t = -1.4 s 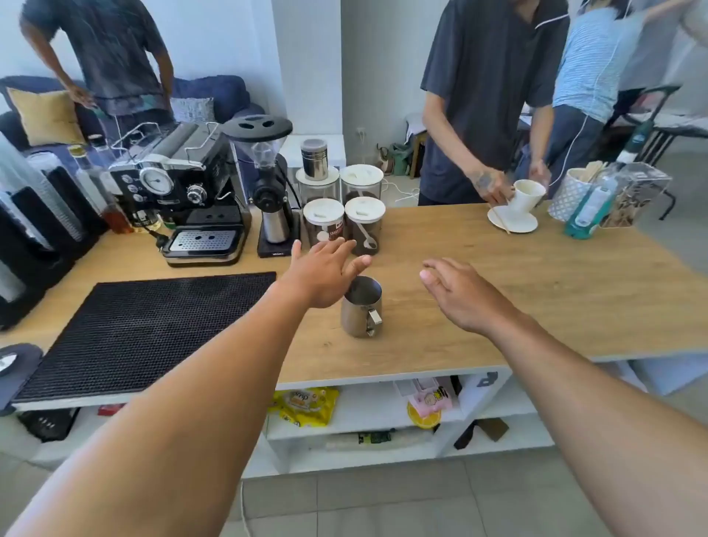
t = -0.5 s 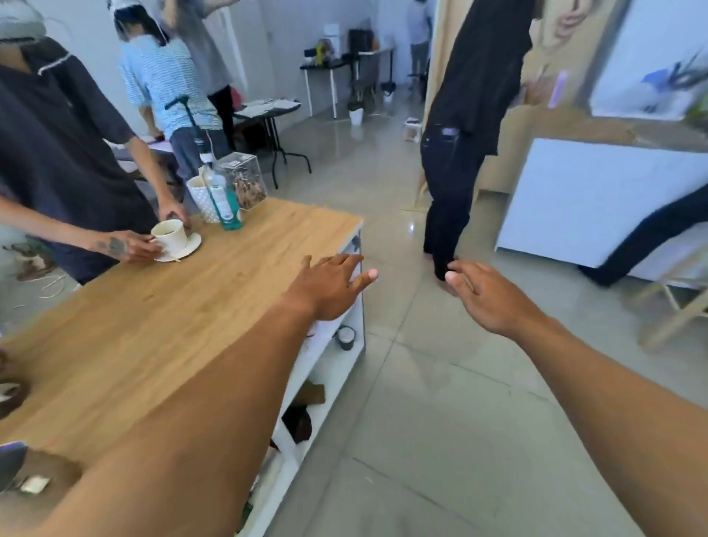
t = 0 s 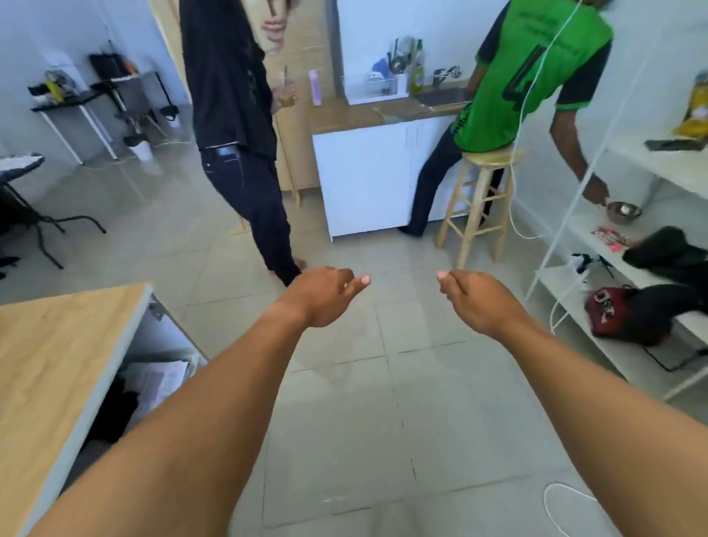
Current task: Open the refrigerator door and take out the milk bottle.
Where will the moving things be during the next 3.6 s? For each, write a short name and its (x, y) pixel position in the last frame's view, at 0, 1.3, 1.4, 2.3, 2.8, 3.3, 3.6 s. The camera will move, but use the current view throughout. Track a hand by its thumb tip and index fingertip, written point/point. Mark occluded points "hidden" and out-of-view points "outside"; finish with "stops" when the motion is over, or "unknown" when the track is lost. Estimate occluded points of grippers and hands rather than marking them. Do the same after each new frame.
left hand: (365, 276)/(342, 299) outside outside outside outside outside outside
right hand: (442, 268)/(448, 296) outside outside outside outside outside outside

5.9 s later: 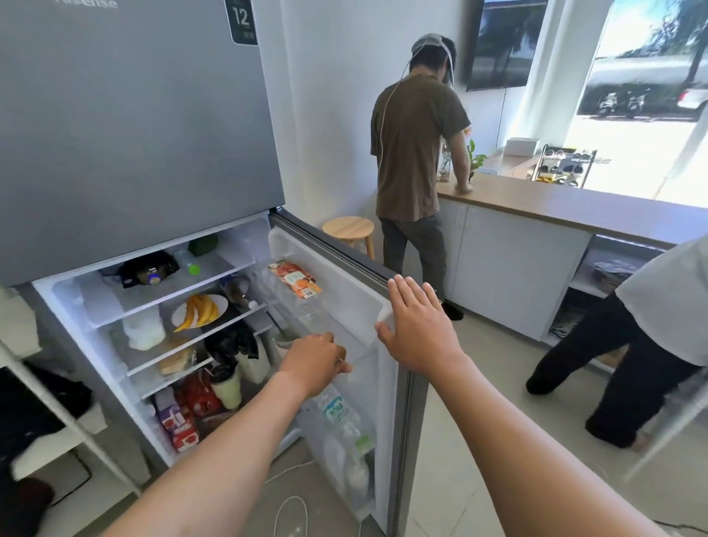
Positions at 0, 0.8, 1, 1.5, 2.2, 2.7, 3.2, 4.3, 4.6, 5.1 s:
grey lower refrigerator door: (343, 371) (368, 336) (368, 336) (368, 336) (368, 336) (368, 336) (368, 336) (368, 336) (362, 343) (358, 354)
white plastic milk bottle: hidden (327, 442) (327, 442) (327, 442) (339, 441) (332, 440) (311, 448) (225, 376) (249, 348) (260, 351)
white bottle cap: hidden hidden hidden hidden hidden (324, 435) (283, 418) (206, 301) (233, 266) (249, 267)
left hand: (349, 361)/(340, 359) (297, 422)/(290, 390) (290, 456)/(282, 430) (306, 460)/(300, 453) (350, 461)/(350, 457) (335, 444)/(334, 451) (296, 427)/(300, 446) (213, 316)/(213, 340) (240, 284)/(239, 313) (261, 285)/(256, 322)
right hand: (379, 317)/(393, 274) (346, 411)/(348, 408) (331, 440)/(330, 428) (317, 416)/(319, 396) (332, 418)/(325, 389) (333, 420)/(326, 389) (336, 423)/(328, 391) (274, 311)/(275, 299) (343, 276)/(349, 245) (359, 295)/(361, 264)

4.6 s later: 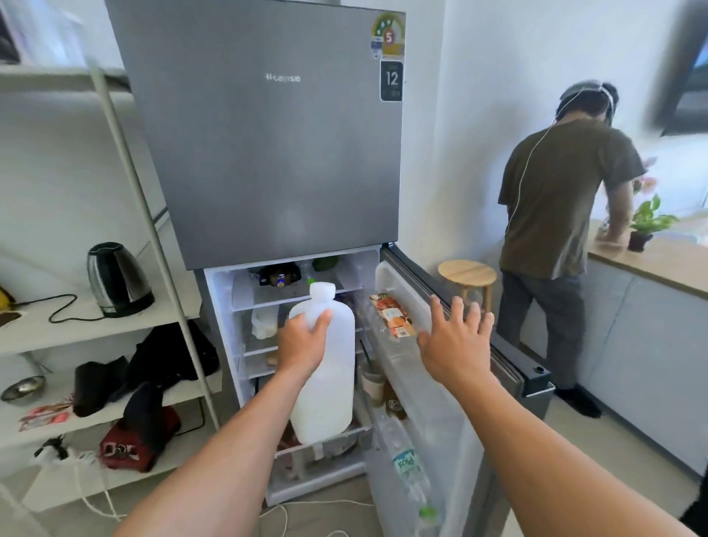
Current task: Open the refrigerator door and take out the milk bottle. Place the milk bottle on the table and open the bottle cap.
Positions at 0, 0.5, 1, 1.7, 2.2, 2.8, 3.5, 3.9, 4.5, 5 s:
grey lower refrigerator door: (437, 399) (428, 410) (371, 414) (319, 362) (302, 342) (294, 331) (287, 345) (287, 345) (287, 345) hidden
white plastic milk bottle: (324, 365) (331, 372) (254, 385) (167, 352) (166, 347) (155, 351) (133, 384) (96, 462) outside hidden
white bottle cap: (322, 290) (332, 295) (247, 307) (136, 280) (133, 282) (127, 288) (101, 314) (55, 383) outside hidden
left hand: (323, 308)/(317, 333) (338, 314)/(326, 346) (252, 324)/(249, 354) (144, 295)/(146, 324) (139, 294)/(141, 319) (132, 301)/(132, 324) (110, 330)/(107, 349) (71, 400)/(74, 421) outside unknown
right hand: (421, 326)/(436, 295) (431, 350)/(442, 318) (362, 338)/(370, 317) (233, 314)/(247, 304) (200, 304)/(221, 282) (202, 296)/(220, 271) (138, 404)/(155, 380) (110, 477)/(126, 448) outside unknown

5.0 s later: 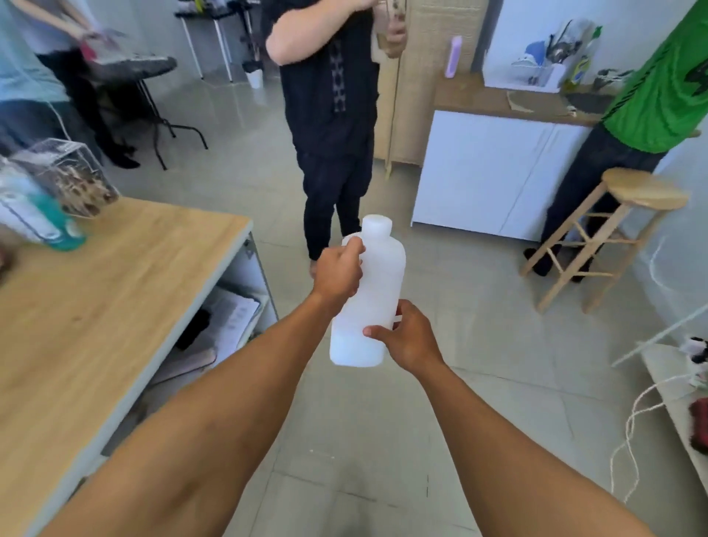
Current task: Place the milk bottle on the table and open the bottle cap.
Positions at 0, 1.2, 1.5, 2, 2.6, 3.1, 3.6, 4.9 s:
white plastic milk bottle: (367, 295) outside outside outside outside outside outside outside
white bottle cap: (376, 225) outside outside outside outside outside outside outside
left hand: (357, 244)/(359, 267) outside outside outside outside outside outside outside
right hand: (364, 328)/(384, 308) outside outside outside outside outside outside outside

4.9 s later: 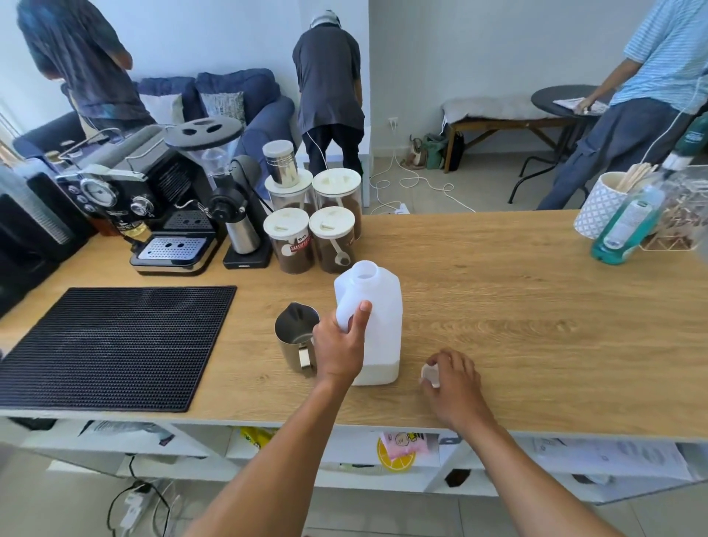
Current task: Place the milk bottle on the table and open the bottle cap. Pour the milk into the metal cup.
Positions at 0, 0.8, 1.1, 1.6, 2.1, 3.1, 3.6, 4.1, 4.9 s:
white plastic milk bottle: (371, 327) (368, 316) (365, 319) (355, 319) (369, 333) (371, 331) (369, 323) stops
left hand: (366, 302)/(356, 337) (310, 350)/(320, 361) (298, 351)/(307, 371) (288, 348)/(283, 373) stops
right hand: (422, 376)/(426, 365) (327, 325)/(337, 343) (350, 311)/(350, 340) (333, 275)/(368, 299) (327, 292)/(360, 308) (309, 310)/(336, 315) stops

